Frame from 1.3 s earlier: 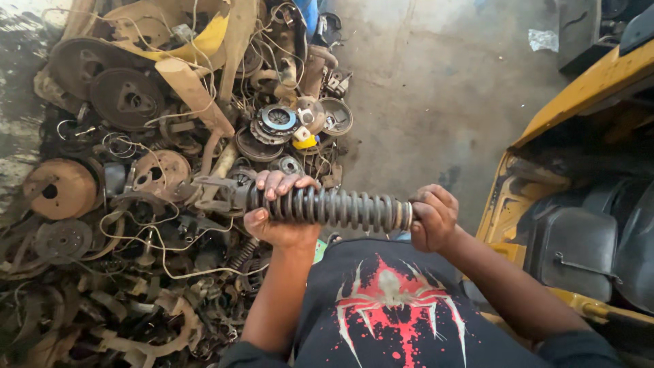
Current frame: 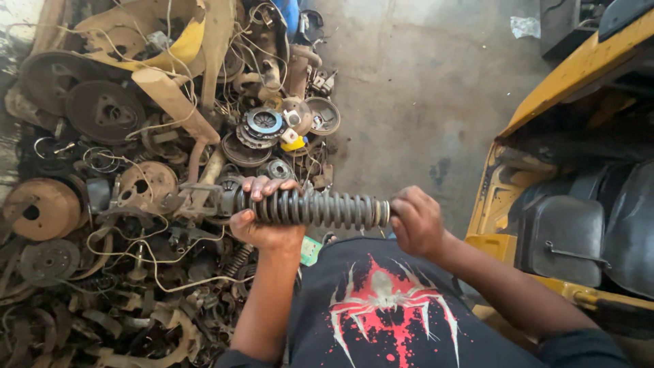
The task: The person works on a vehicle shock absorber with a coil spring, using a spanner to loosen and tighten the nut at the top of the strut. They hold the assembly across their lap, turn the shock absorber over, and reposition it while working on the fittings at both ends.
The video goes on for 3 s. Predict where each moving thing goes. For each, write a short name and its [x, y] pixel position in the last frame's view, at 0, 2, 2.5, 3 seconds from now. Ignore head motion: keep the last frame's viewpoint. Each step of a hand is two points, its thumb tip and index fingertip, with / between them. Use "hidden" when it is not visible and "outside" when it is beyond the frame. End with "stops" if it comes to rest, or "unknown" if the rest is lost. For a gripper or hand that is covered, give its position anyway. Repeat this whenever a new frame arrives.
right hand: [393, 213]/[395, 207] [457, 253]/[458, 254] [462, 247]/[464, 250] [510, 252]/[515, 247]

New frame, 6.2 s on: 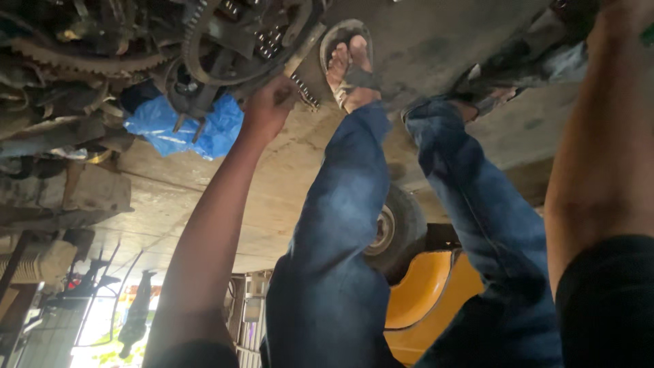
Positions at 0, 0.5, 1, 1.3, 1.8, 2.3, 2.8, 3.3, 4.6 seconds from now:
left hand: [298, 96]/[296, 91] [358, 35]/[348, 30] [427, 30]/outside outside unknown

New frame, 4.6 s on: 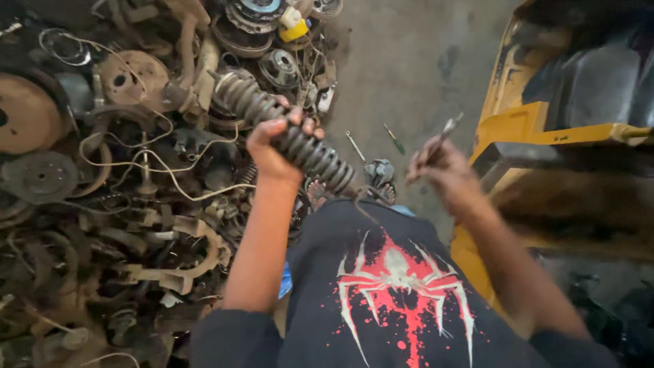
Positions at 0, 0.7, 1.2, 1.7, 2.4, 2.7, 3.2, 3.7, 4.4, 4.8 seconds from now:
coil-spring shock absorber: [294, 141] [313, 135] [323, 134] [320, 129] [309, 130] [308, 116] [326, 115] [373, 179] [364, 195] [366, 200]
open-ended steel spanner: [434, 148] [389, 172] [397, 162] [423, 162] [458, 161] [439, 164] [445, 161] [458, 169] [450, 175] [442, 178]
left hand: [278, 128]/[282, 105] [291, 114]/[292, 97] [306, 110]/[306, 108] [340, 141]/[335, 106] [304, 120]/[312, 108] [326, 125]/[327, 108] [360, 152]/[353, 130] [360, 202]/[371, 174] [345, 222]/[374, 191] [339, 225]/[372, 194]
right hand: [418, 169]/[421, 156] [380, 210]/[382, 179] [387, 190]/[399, 175] [388, 188]/[397, 177] [456, 162]/[442, 151] [436, 167]/[426, 158] [449, 171]/[446, 151] [456, 177]/[457, 153] [454, 188]/[441, 165] [446, 192]/[430, 172]

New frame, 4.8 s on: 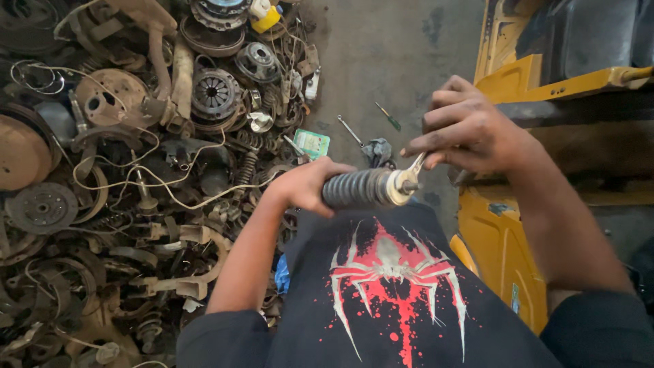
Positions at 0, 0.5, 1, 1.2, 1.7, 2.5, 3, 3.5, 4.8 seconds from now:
coil-spring shock absorber: [353, 190] [330, 139] [350, 148] [356, 149] [361, 160] [333, 141] [351, 147] [374, 166] [361, 150]
open-ended steel spanner: [421, 159] [401, 133] [409, 112] [412, 103] [418, 86] [404, 126] [411, 133] [435, 92] hidden
left hand: [329, 219]/[358, 182] [328, 163]/[320, 134] [338, 171]/[339, 140] [347, 178]/[349, 142] [347, 187]/[352, 151] [333, 176]/[330, 142] [342, 178]/[338, 148] [362, 190]/[367, 153] [350, 169]/[350, 144]
right hand: [427, 174]/[408, 155] [398, 158]/[400, 115] [388, 153]/[375, 136] [358, 104]/[378, 87] [378, 41]/[391, 52] [413, 154]/[417, 130] [390, 182]/[411, 152] [399, 41]/[408, 45] [403, 157]/[405, 140]

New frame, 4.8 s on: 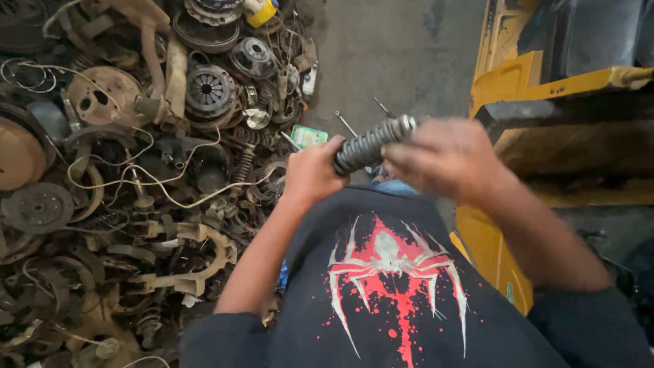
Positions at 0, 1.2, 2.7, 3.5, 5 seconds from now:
coil-spring shock absorber: [355, 153] [348, 157] [306, 110] [309, 136] [386, 114]
open-ended steel spanner: hidden [402, 149] [392, 171] hidden hidden
left hand: [343, 172]/[343, 147] [335, 175]/[332, 153] [345, 148]/[339, 108] [338, 156]/[332, 129] [529, 84]/[510, 24]
right hand: [394, 165]/[396, 149] [406, 157]/[400, 166] [376, 199]/[369, 182] [362, 212]/[368, 202] [406, 177]/[418, 160]

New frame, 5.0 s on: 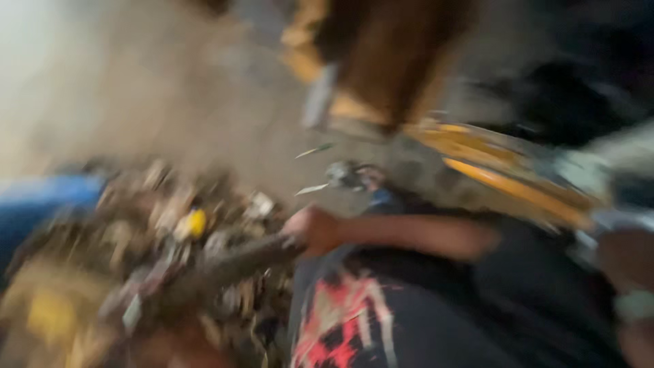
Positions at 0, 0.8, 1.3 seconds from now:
coil-spring shock absorber: [230, 266] [282, 215] [299, 239]
open-ended steel spanner: hidden [329, 167] [329, 204]
left hand: [164, 282]/[147, 244] [301, 221]/[281, 197] [328, 241]/[305, 212]
right hand: [297, 257]/[289, 240] [334, 175]/[325, 168] [338, 205]/[315, 197]

